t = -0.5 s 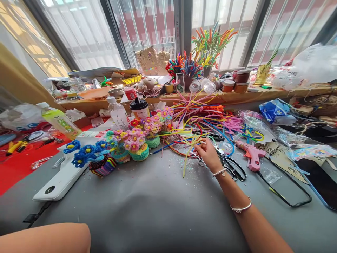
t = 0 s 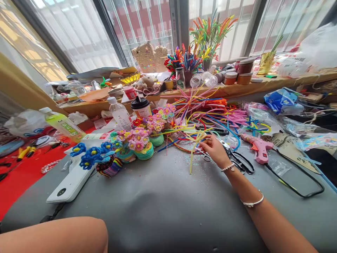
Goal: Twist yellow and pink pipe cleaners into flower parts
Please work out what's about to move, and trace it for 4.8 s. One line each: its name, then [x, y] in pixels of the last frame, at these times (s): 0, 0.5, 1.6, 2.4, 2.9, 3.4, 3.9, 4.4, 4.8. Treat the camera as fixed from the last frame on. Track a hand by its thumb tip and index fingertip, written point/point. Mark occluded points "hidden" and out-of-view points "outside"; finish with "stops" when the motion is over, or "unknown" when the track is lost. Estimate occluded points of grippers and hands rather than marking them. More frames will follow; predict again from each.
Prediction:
pale yellow pipe cleaner flower piece: [196, 143] [196, 146] [198, 148] [196, 149] stops
right hand: [199, 143]/[203, 139] [198, 146]/[199, 145] [198, 143]/[200, 142] [199, 147]/[195, 142] [198, 149]/[192, 146] [197, 146]/[197, 147] [198, 144]/[198, 150] [199, 148]/[196, 147] [196, 149]/[197, 151]

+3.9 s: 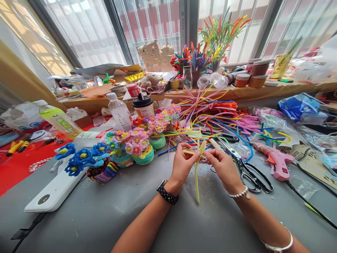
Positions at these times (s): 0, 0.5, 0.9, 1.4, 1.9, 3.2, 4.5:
left hand: [202, 153]/[190, 148] [199, 152]/[188, 149] [201, 154]/[189, 149] [201, 154]/[189, 149] [199, 151]/[187, 149] [199, 153]/[190, 150] [206, 156]/[207, 162]

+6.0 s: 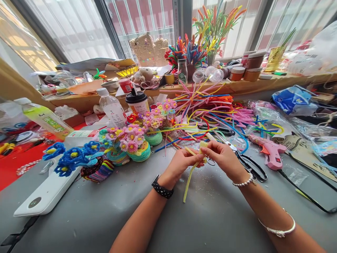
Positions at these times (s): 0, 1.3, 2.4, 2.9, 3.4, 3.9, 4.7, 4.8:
pale yellow pipe cleaner flower piece: [198, 159] [197, 151] [193, 150] stops
left hand: [205, 155]/[204, 160] [199, 150]/[201, 151] [197, 147]/[196, 149] [198, 147]/[196, 152] [197, 146]/[198, 155] [196, 146]/[197, 156] [199, 149]/[199, 151] [199, 148]/[199, 150]
right hand: [201, 150]/[205, 156] [206, 143]/[205, 149] [199, 150]/[199, 150] [199, 151]/[197, 155] [199, 149]/[199, 151] [198, 149]/[197, 154] [201, 147]/[198, 149] [201, 147]/[197, 148]

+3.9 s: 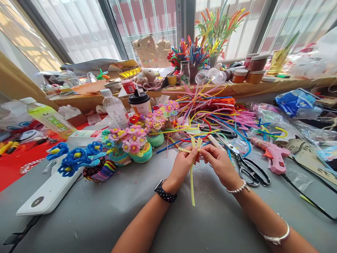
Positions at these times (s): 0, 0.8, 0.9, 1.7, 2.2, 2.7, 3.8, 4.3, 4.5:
left hand: [198, 148]/[199, 158] [202, 151]/[201, 153] [202, 150]/[201, 152] [200, 150]/[198, 153] [202, 151]/[199, 156] [200, 150]/[198, 156] [205, 153]/[205, 159] [202, 151]/[202, 156] [203, 151]/[203, 157]
right hand: [200, 151]/[199, 156] [203, 149]/[200, 151] [203, 149]/[199, 150] [205, 147]/[204, 153] [201, 151]/[202, 160] [203, 148]/[205, 157] [205, 149]/[207, 155] [205, 150]/[206, 154] [206, 147]/[205, 151]

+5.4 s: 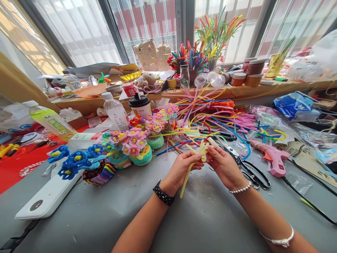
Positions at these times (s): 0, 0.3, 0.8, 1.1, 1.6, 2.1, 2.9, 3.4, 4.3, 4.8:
right hand: [209, 148]/[206, 150] [209, 148]/[206, 149] [205, 152]/[208, 150] [205, 153]/[204, 150] [207, 155]/[201, 154] [205, 157]/[200, 157] [205, 153]/[205, 155] [204, 153]/[205, 156] [206, 153]/[205, 159] [206, 152]/[202, 156]

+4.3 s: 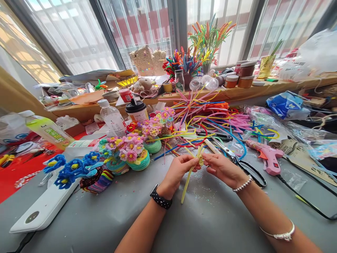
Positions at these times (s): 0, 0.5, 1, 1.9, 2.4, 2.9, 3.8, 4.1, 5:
pale yellow pipe cleaner flower piece: [196, 160] [196, 160] [196, 161] [196, 154] [202, 157] [196, 159] [196, 160] [197, 160] [201, 148]
left hand: [200, 159]/[201, 163] [198, 158]/[199, 161] [198, 158]/[200, 162] [197, 158]/[196, 161] [197, 162]/[200, 162] [200, 160]/[197, 164] [200, 159]/[196, 162] [200, 160]/[197, 162] [190, 152]/[196, 152]
right hand: [202, 155]/[202, 162] [202, 155]/[199, 159] [205, 156]/[200, 154] [203, 158]/[200, 158] [201, 163]/[202, 167] [202, 159]/[201, 163] [201, 158]/[199, 163] [202, 157]/[199, 165] [213, 146]/[213, 145]

